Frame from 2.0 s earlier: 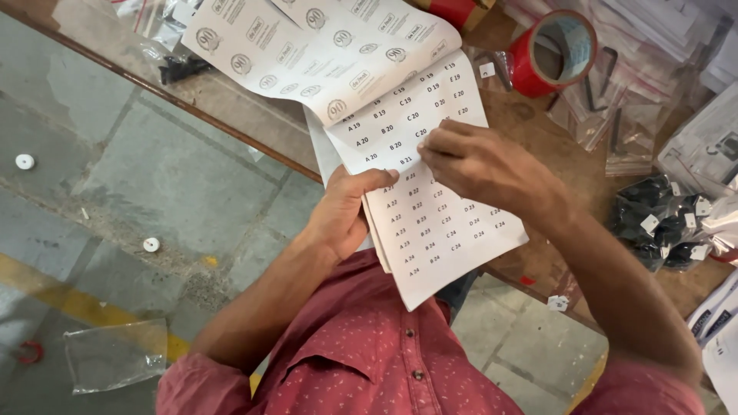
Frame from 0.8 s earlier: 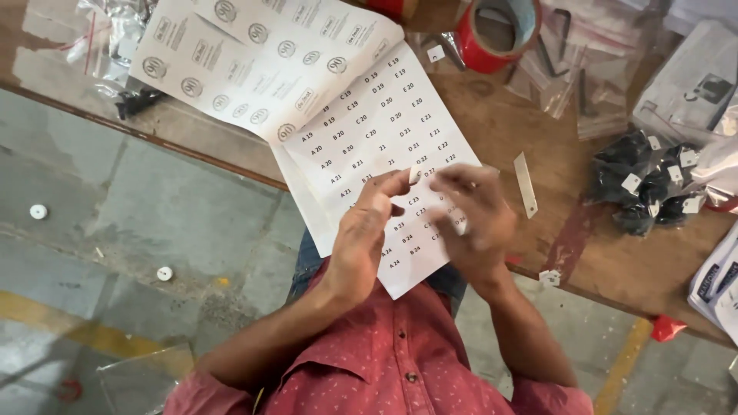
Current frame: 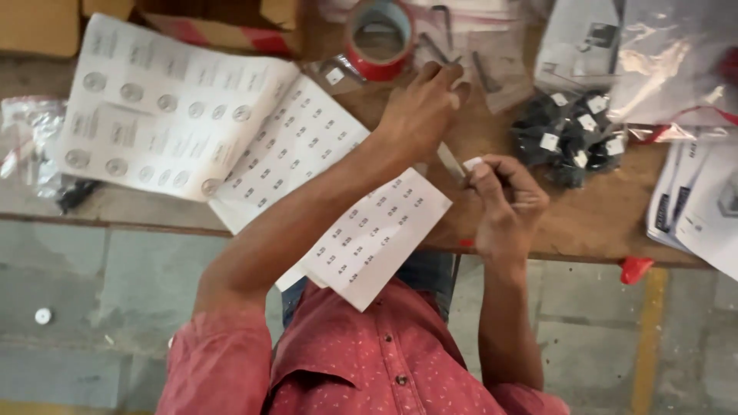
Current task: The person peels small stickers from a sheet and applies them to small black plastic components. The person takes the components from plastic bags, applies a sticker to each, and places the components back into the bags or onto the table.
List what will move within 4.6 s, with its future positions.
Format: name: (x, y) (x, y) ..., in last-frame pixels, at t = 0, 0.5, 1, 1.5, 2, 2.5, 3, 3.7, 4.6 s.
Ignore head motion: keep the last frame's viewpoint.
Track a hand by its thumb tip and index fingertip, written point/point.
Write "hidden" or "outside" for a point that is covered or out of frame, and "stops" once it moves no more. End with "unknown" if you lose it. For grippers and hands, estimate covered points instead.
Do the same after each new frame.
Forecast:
white printed sticker sheets: (271, 156) (271, 156) (271, 156) (271, 156) (271, 156) (283, 154) (288, 161) (286, 157) (286, 153)
small zip bag with hex key: (459, 78) (462, 81) (422, 112) (404, 126) (374, 120) (331, 64) (339, 90) stops
small white letter sticker: (473, 165) (482, 184) (427, 127) (414, 136) (374, 132) (336, 72) (340, 86) stops
left hand: (456, 111)/(467, 89) (459, 89)/(460, 75) (397, 106)/(409, 112) (403, 141)/(403, 122) (353, 155)/(339, 133) (250, 220)/(198, 206) (235, 200)/(183, 179) (249, 203)/(251, 180) (258, 256)/(297, 214)
right hand: (481, 168)/(480, 163) (494, 186)/(492, 178) (430, 127)/(433, 121) (418, 124)/(462, 99) (357, 115)/(368, 72) (334, 42)/(310, 14) (336, 196)/(333, 185) (342, 195)/(337, 183) (318, 203)/(303, 174)

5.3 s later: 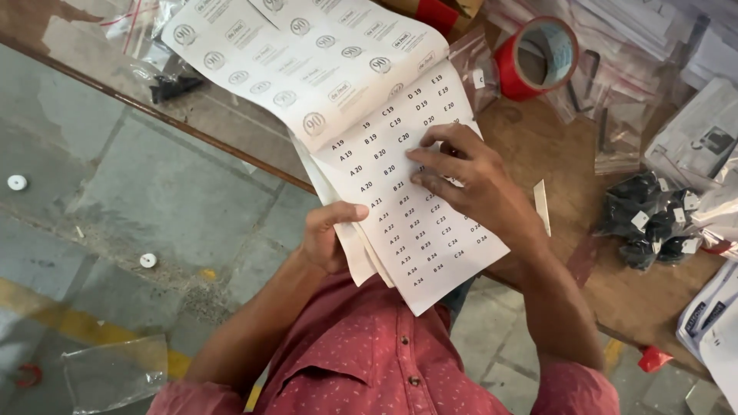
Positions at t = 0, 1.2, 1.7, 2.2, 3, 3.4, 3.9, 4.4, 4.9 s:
small zip bag with hex key: (617, 138) (617, 138) (617, 138) (617, 138) (643, 132) (643, 127) (630, 146) (593, 174) (556, 176)
small white letter sticker: (408, 154) (452, 148) (452, 198) (501, 202) (590, 278) (588, 274) (623, 275) (600, 187) (555, 194)
left hand: (360, 213)/(391, 186) (364, 214)/(340, 164) (430, 259)/(445, 195) (457, 244)/(496, 203) (614, 155)/(623, 153) (614, 165)/(616, 159) (619, 124)/(613, 132) (563, 147)/(577, 160) (557, 191)/(532, 159)
right hand: (415, 182)/(410, 157) (445, 156)/(446, 151) (459, 205)/(464, 196) (496, 209)/(499, 198) (587, 283)/(587, 275) (583, 280)/(584, 272) (625, 281)/(621, 271) (601, 190)/(606, 187) (561, 188)/(608, 180)

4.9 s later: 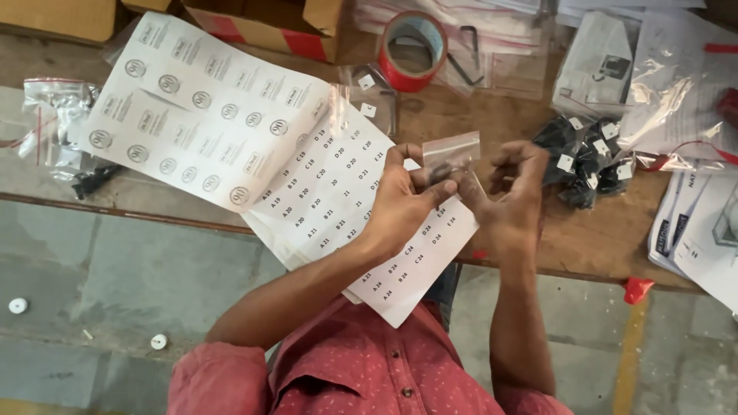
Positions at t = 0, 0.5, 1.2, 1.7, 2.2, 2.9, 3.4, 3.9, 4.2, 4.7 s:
small zip bag with hex key: (452, 165) (398, 167) (342, 91) (308, 126) stops
small white letter sticker: (454, 182) (407, 174) (388, 136) (374, 108) (374, 108) (374, 108) (374, 108) (374, 108) (374, 108) hidden
small white letter sticker: hidden hidden hidden hidden hidden (302, 182) (305, 184) (300, 189) (307, 189) (321, 154)
left hand: (453, 180)/(426, 156) (413, 174)/(377, 159) (320, 225)/(296, 213) (306, 263)/(288, 253) (309, 238)/(285, 213) (312, 223)/(304, 197) (303, 228)/(300, 200) (298, 225)/(290, 194) (300, 225)/(292, 195) (293, 234)/(269, 204)
right hand: (462, 175)/(499, 155) (412, 172)/(413, 159) (372, 96)/(366, 65) (389, 175)/(390, 159) (370, 210)/(367, 197) (331, 196)/(297, 182) (340, 195)/(315, 188) (325, 203)/(301, 194) (334, 201)/(319, 196) (324, 158)/(317, 148)

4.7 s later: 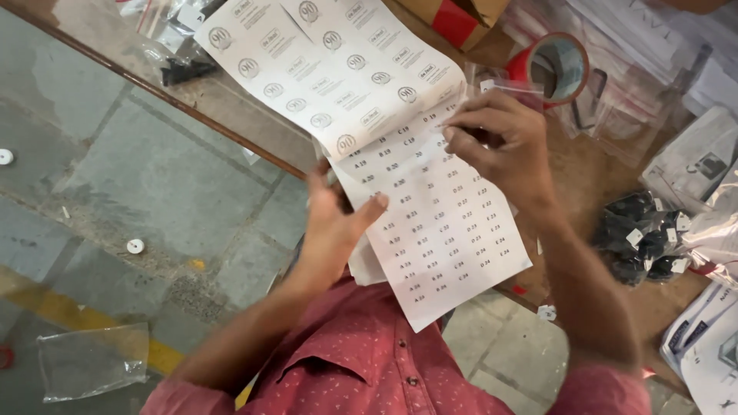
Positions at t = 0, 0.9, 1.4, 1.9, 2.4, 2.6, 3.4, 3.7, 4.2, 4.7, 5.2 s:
small zip bag with hex key: (513, 98) (513, 98) (517, 115) (499, 101) (472, 105) stops
small zip bag with hex key: (578, 114) (578, 114) (578, 114) (578, 114) (578, 114) (577, 104) (610, 137) (509, 167) (500, 171) (496, 176) (501, 182)
small white letter sticker: hidden hidden hidden (479, 95) (462, 97) stops
small white letter sticker: (445, 134) (455, 210) (494, 218) (486, 212) (499, 219) (489, 216) (498, 216) (541, 200) (509, 178) hidden hidden
left hand: (388, 202)/(368, 162) (430, 241)/(455, 211) (479, 139)/(496, 129) (501, 72)/(499, 64) (598, 125)/(621, 115) (591, 117)/(595, 111) (619, 149)/(628, 117) (518, 173)/(518, 132) (502, 171)/(490, 130) (495, 180)/(479, 137) (495, 181)/(485, 143)
right hand: (446, 139)/(444, 127) (465, 213)/(462, 203) (498, 217)/(495, 215) (495, 219)/(497, 215) (501, 222)/(502, 218) (496, 221)/(499, 217) (502, 223)/(503, 220) (555, 206)/(541, 202) (517, 181)/(513, 176) (503, 182)/(521, 183) (507, 186)/(531, 169)

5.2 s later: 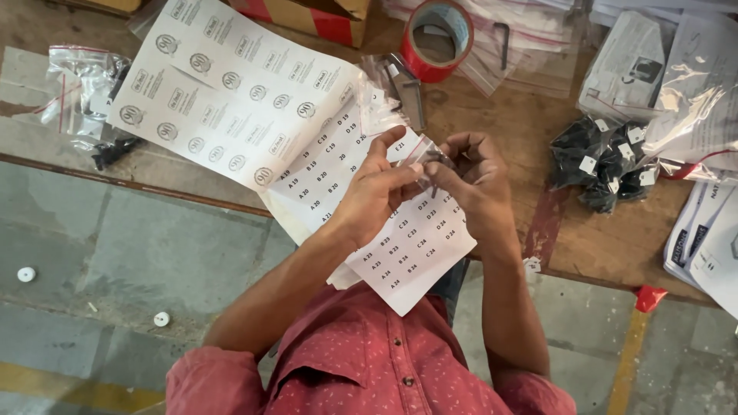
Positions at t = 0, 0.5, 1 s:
small zip bag with hex key: (427, 165) (419, 170) (391, 95)
left hand: (414, 167)/(404, 132) (415, 170)/(392, 131) (361, 170)/(333, 138)
right hand: (430, 168)/(450, 144) (438, 175)/(441, 164) (426, 96)/(425, 90)

